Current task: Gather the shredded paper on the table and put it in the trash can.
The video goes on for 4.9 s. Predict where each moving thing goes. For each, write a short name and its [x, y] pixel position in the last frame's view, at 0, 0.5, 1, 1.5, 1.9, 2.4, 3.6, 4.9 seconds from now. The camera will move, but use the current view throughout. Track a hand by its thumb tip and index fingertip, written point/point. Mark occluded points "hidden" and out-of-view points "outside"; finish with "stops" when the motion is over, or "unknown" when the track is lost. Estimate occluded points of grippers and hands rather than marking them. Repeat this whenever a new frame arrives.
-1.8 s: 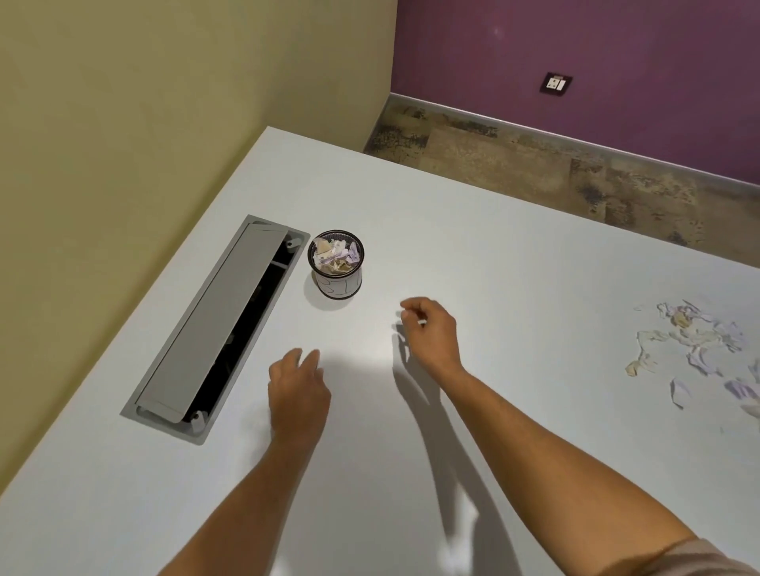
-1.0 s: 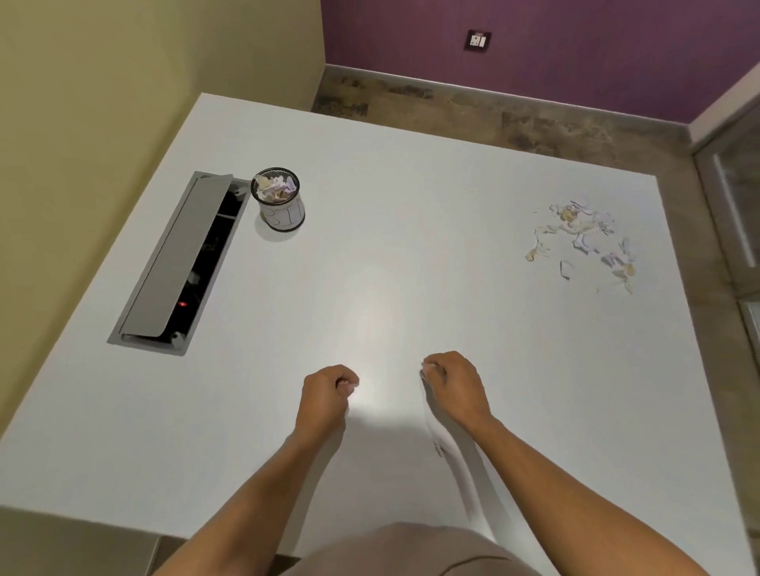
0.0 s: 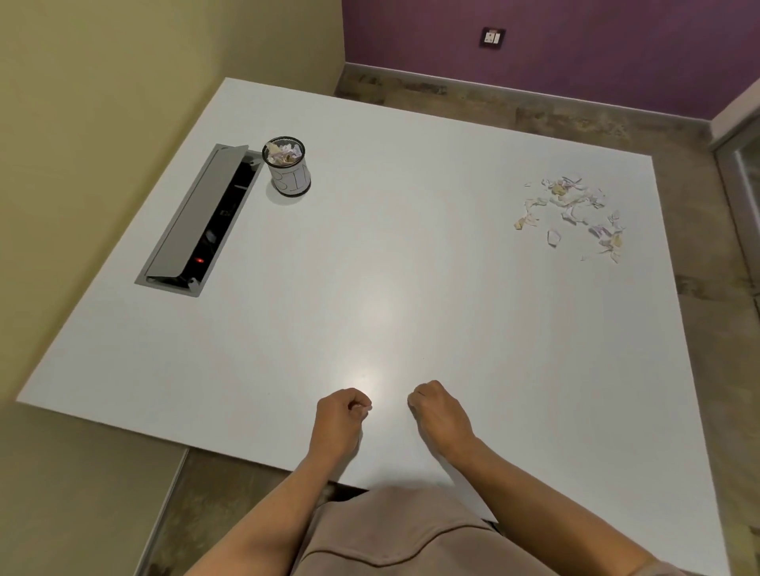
small white paper scrap: hidden [353, 374] [310, 249] [276, 141] hidden hidden hidden hidden
white paper scrap: [403, 364] [394, 352] [340, 222] [298, 145] hidden hidden hidden hidden
left hand: [359, 411]/[369, 412] [340, 372]/[356, 369] [302, 242]/[312, 235] [275, 143]/[272, 138] [253, 133]/[265, 128] [317, 176]/[326, 171] [571, 232]/[532, 206] [575, 227]/[582, 199]
right hand: [428, 407]/[424, 415] [391, 355]/[391, 348] [333, 219]/[335, 211] [295, 144]/[296, 137] [308, 138]/[296, 127] [380, 189]/[367, 179] [611, 243]/[633, 233] [578, 219]/[582, 200]

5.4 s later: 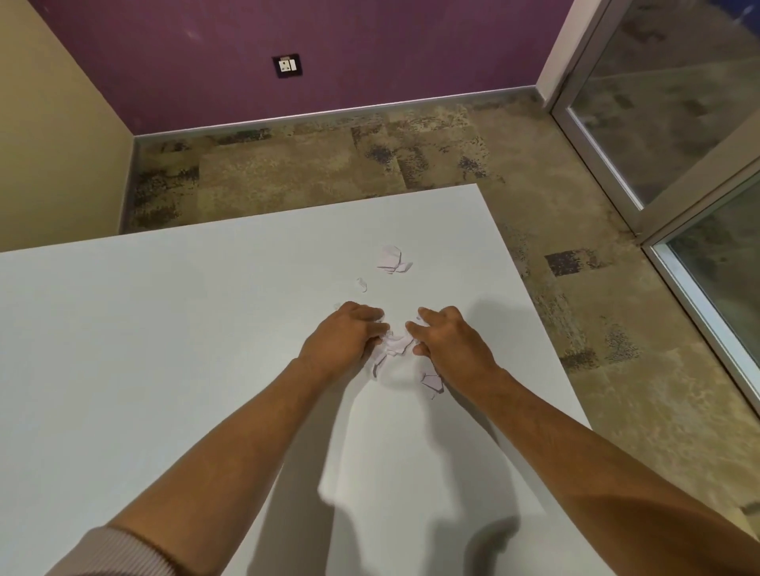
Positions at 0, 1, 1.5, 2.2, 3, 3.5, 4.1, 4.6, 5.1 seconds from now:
bunch of shredded paper: [395, 346] [369, 353] [112, 430] outside outside outside outside outside outside
pinch of paper shreds: hidden [262, 327] outside outside hidden hidden hidden hidden hidden
left hand: [375, 336]/[384, 330] [261, 337]/[263, 333] outside outside outside outside outside outside outside
right hand: [420, 338]/[408, 319] [358, 334]/[357, 334] [59, 429]/[80, 411] outside outside outside outside outside outside

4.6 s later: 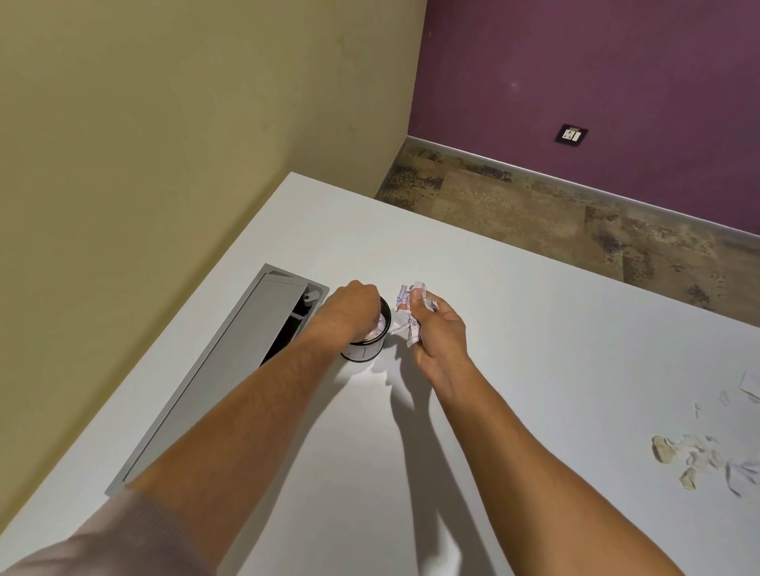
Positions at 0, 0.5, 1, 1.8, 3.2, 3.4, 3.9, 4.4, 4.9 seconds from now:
bunch of shredded paper: [410, 312] [376, 292] [346, 323] [351, 322] [348, 316] [348, 316] [348, 316] hidden hidden
bunch of white and tan paper shreds: [697, 457] [697, 457] [697, 457] [697, 457] [697, 457] [697, 457] [697, 457] [716, 462] [698, 466]
left hand: [364, 316]/[371, 317] [337, 296]/[345, 283] [329, 313]/[338, 297] [330, 316]/[339, 298] [435, 341]/[441, 334] [540, 394]/[536, 380] [724, 524]/[672, 454] [726, 513]/[664, 429] [711, 505]/[663, 431]
right hand: [410, 292]/[407, 294] [375, 279]/[375, 281] [352, 323]/[349, 328] [356, 330]/[349, 311] [486, 360]/[465, 328] [592, 400]/[577, 374] outside outside outside

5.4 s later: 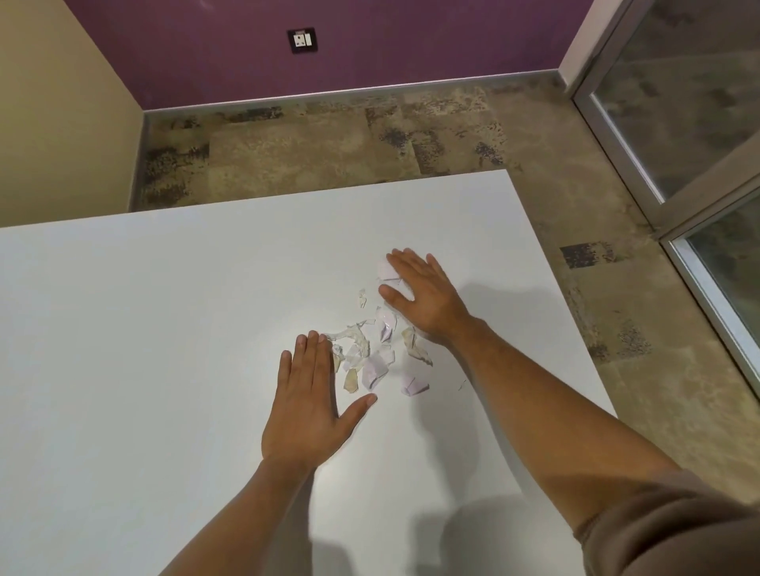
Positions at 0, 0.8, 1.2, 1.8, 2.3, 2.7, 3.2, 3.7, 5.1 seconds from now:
bunch of white and tan paper shreds: [373, 348] [383, 371] [385, 375] [373, 409] [322, 397] [197, 449] outside outside outside
white torn paper pieces: hidden hidden hidden hidden [398, 411] [328, 442] [7, 511] outside outside
left hand: [369, 394]/[321, 339] [385, 421]/[339, 335] [365, 423]/[376, 328] [348, 398]/[369, 394] [321, 402]/[330, 401] [212, 454]/[208, 452] outside outside outside
right hand: [386, 286]/[391, 255] [427, 409]/[465, 364] [384, 400]/[405, 329] [396, 417]/[390, 406] [380, 416]/[377, 416] [304, 447]/[303, 437] outside outside outside

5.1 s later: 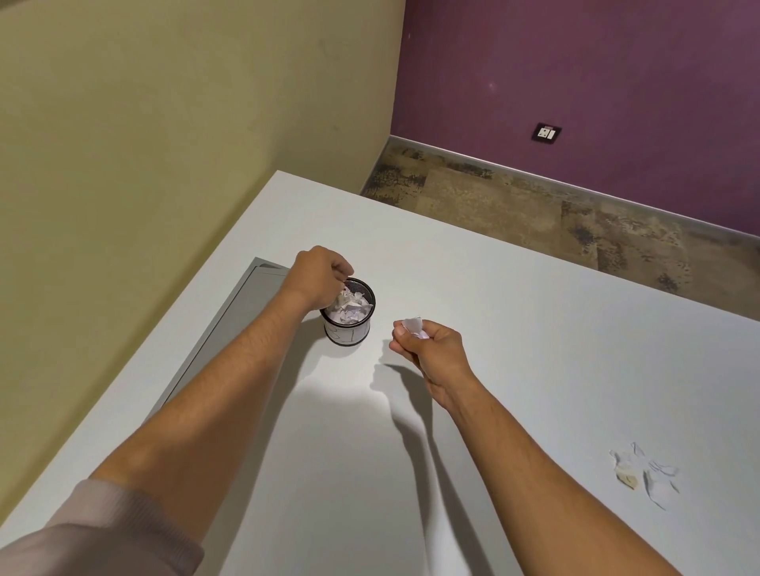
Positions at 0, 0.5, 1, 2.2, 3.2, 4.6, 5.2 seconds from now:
white torn paper pieces: [413, 327] [369, 292] hidden hidden hidden hidden hidden
small clump of paper shreds: [646, 476] [646, 476] [646, 476] [646, 476] [646, 476] hidden [613, 511]
left hand: [329, 282]/[346, 272] [316, 292]/[319, 283] [343, 291]/[344, 277] [349, 298]/[356, 290] [531, 498]/[508, 446] [522, 491]/[504, 443] [526, 493]/[504, 444]
right hand: [394, 331]/[396, 328] [370, 301]/[360, 293] [367, 302]/[360, 272] [424, 338]/[401, 321] [659, 519]/[691, 498] [600, 498]/[600, 476] [615, 508]/[617, 493]

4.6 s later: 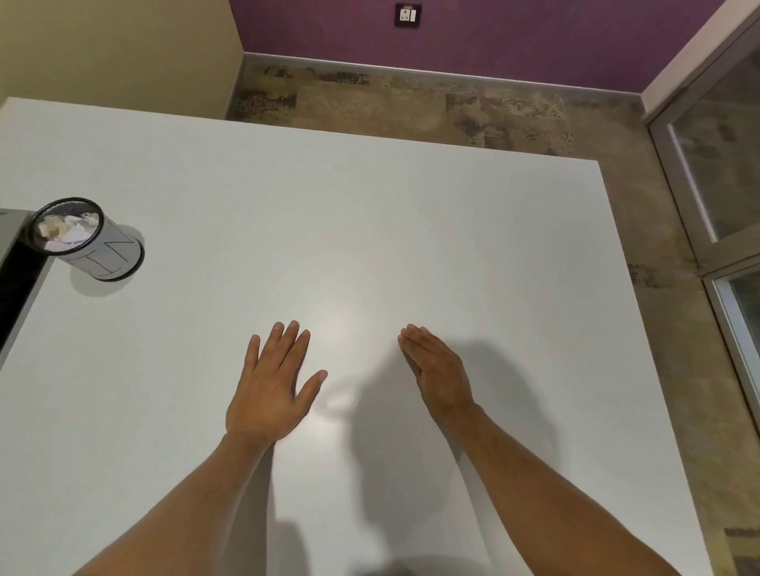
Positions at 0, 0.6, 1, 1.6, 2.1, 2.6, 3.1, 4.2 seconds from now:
small clump of paper shreds: hidden [405, 363] [329, 370] [142, 305] [52, 212] [18, 218] [18, 218] [13, 225]
left hand: [318, 371]/[302, 333] [319, 372]/[302, 333] [243, 381]/[231, 342] [140, 349]/[130, 317] [147, 350]/[133, 316] stops
right hand: [407, 357]/[404, 338] [404, 360]/[404, 346] [324, 366]/[327, 353] [145, 302]/[147, 287] [68, 212]/[60, 199] [62, 199]/[33, 181] [64, 219]/[29, 202] [57, 236]/[39, 231]

